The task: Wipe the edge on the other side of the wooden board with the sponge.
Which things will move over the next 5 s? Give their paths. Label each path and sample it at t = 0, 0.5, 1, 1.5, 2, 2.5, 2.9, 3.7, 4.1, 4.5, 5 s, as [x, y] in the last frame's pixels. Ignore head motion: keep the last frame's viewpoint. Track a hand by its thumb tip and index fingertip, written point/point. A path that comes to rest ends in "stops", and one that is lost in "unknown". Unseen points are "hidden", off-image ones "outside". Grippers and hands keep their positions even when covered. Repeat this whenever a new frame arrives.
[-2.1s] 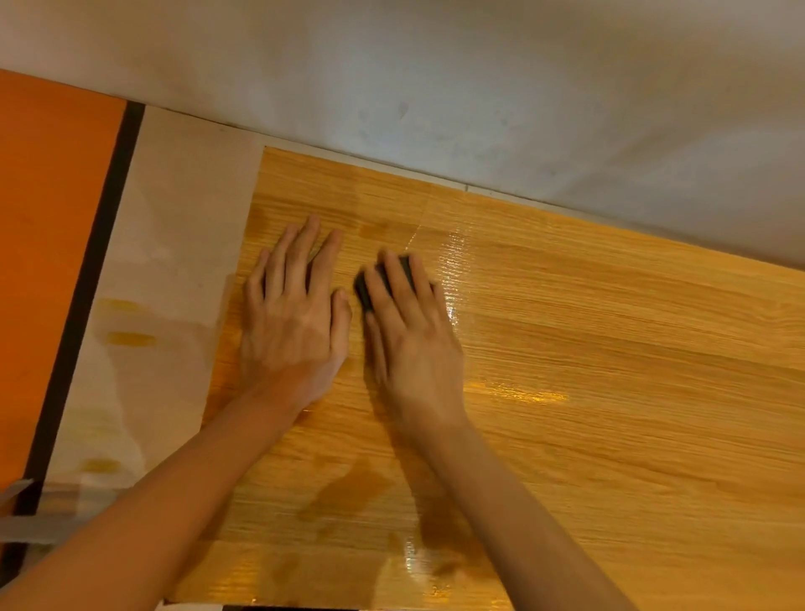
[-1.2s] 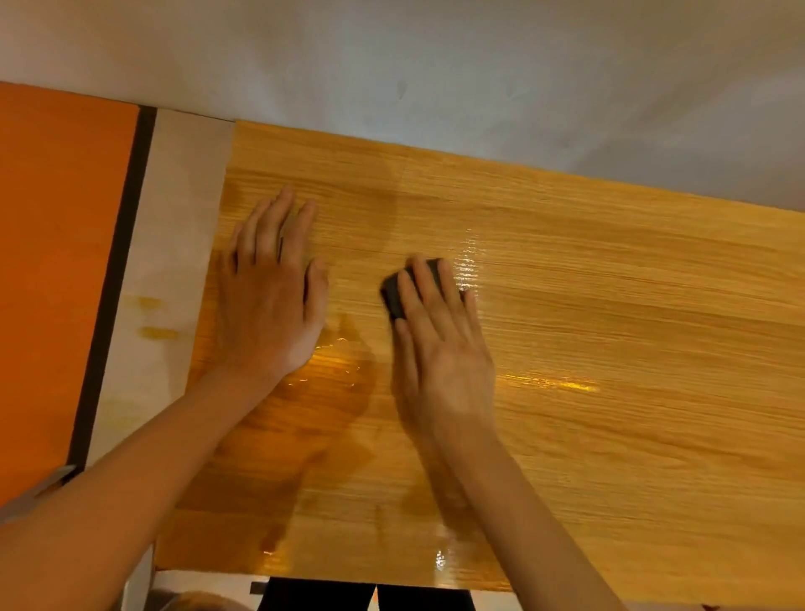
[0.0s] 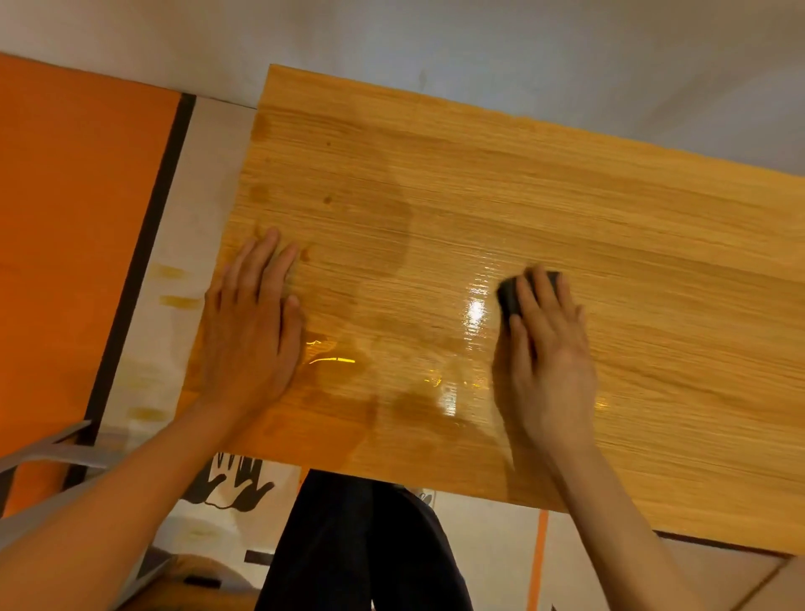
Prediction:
dark grey sponge: [531, 300] [428, 304] [437, 443] [396, 445] [352, 443] [326, 434] [319, 371] [390, 409] [330, 428] [453, 489] [345, 461]
left hand: [290, 296]/[286, 247] [286, 293]/[286, 241] [283, 291]/[284, 242] [285, 290]/[283, 242] [285, 290]/[283, 241] [252, 362]/[256, 308] stops
right hand: [517, 321]/[519, 279] [422, 331]/[416, 292] [431, 475]/[422, 424] [388, 477]/[382, 425] [338, 475]/[337, 422] [311, 462]/[312, 410] [308, 391]/[312, 347] [381, 432]/[385, 388] [316, 452]/[326, 403] [454, 509]/[442, 449] [362, 482]/[338, 457]

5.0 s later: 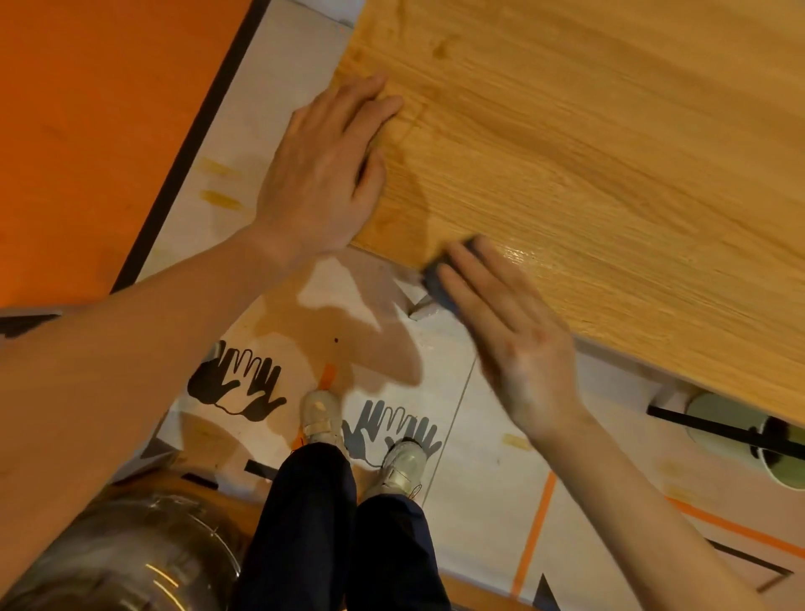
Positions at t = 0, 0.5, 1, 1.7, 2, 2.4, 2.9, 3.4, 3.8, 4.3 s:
dark grey sponge: [457, 277] [447, 272] [336, 228] [300, 153] [299, 164] [324, 164] [364, 170] [398, 183] [364, 120] [339, 94]
left hand: [381, 142]/[391, 98] [326, 159]/[331, 108] [274, 191]/[294, 169] [262, 222]/[277, 196] [284, 233]/[277, 187] [285, 191]/[265, 150] [310, 190]/[279, 157] [312, 188]/[278, 156] [307, 186]/[275, 148] [356, 171]/[294, 137]
right hand: [466, 309]/[455, 266] [453, 306]/[445, 259] [352, 263]/[336, 217] [298, 151]/[292, 146] [274, 166]/[287, 175] [331, 192]/[307, 149] [362, 196]/[340, 154] [397, 219]/[370, 179] [365, 153]/[345, 111] [345, 104]/[313, 93]

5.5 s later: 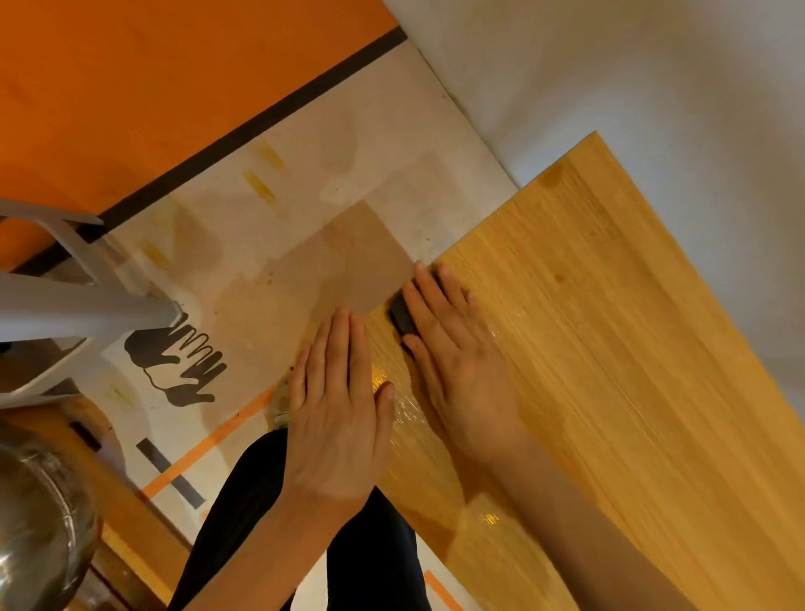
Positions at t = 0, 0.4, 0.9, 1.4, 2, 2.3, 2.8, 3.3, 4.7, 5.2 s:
dark grey sponge: [419, 305] [431, 342] [511, 333] [548, 257] [507, 198] [546, 161] [555, 153] [582, 177] [568, 146] [464, 235]
left hand: [382, 372]/[346, 311] [375, 372]/[345, 308] [452, 327]/[430, 262] [454, 323]/[431, 262] [462, 325]/[426, 263] [461, 320]/[427, 262] [487, 281]/[464, 220] [512, 262]/[491, 201] [399, 257]/[394, 212] [325, 369]/[337, 320]
right hand: [412, 333]/[412, 282] [417, 365]/[417, 320] [504, 363]/[495, 320] [541, 281]/[540, 239] [501, 212]/[484, 194] [538, 150]/[529, 172] [552, 145]/[547, 126] [573, 189]/[590, 151] [559, 146]/[561, 115] [452, 257]/[452, 221]

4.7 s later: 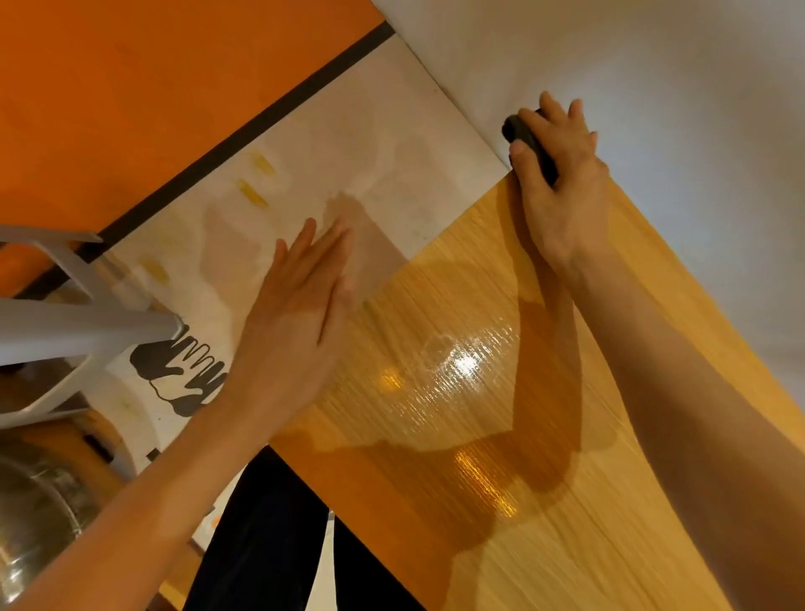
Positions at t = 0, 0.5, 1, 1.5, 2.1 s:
dark grey sponge: [533, 142] [420, 246] [414, 329] [339, 482] [458, 533]
left hand: [346, 275]/[347, 224] [276, 395]/[292, 342] [254, 413]/[275, 369] [251, 429]/[273, 366] [441, 493]/[468, 481]
right hand: [522, 142]/[525, 109] [408, 271]/[408, 232] [388, 354]/[411, 310] [322, 531]/[316, 476] [382, 582]/[456, 536]

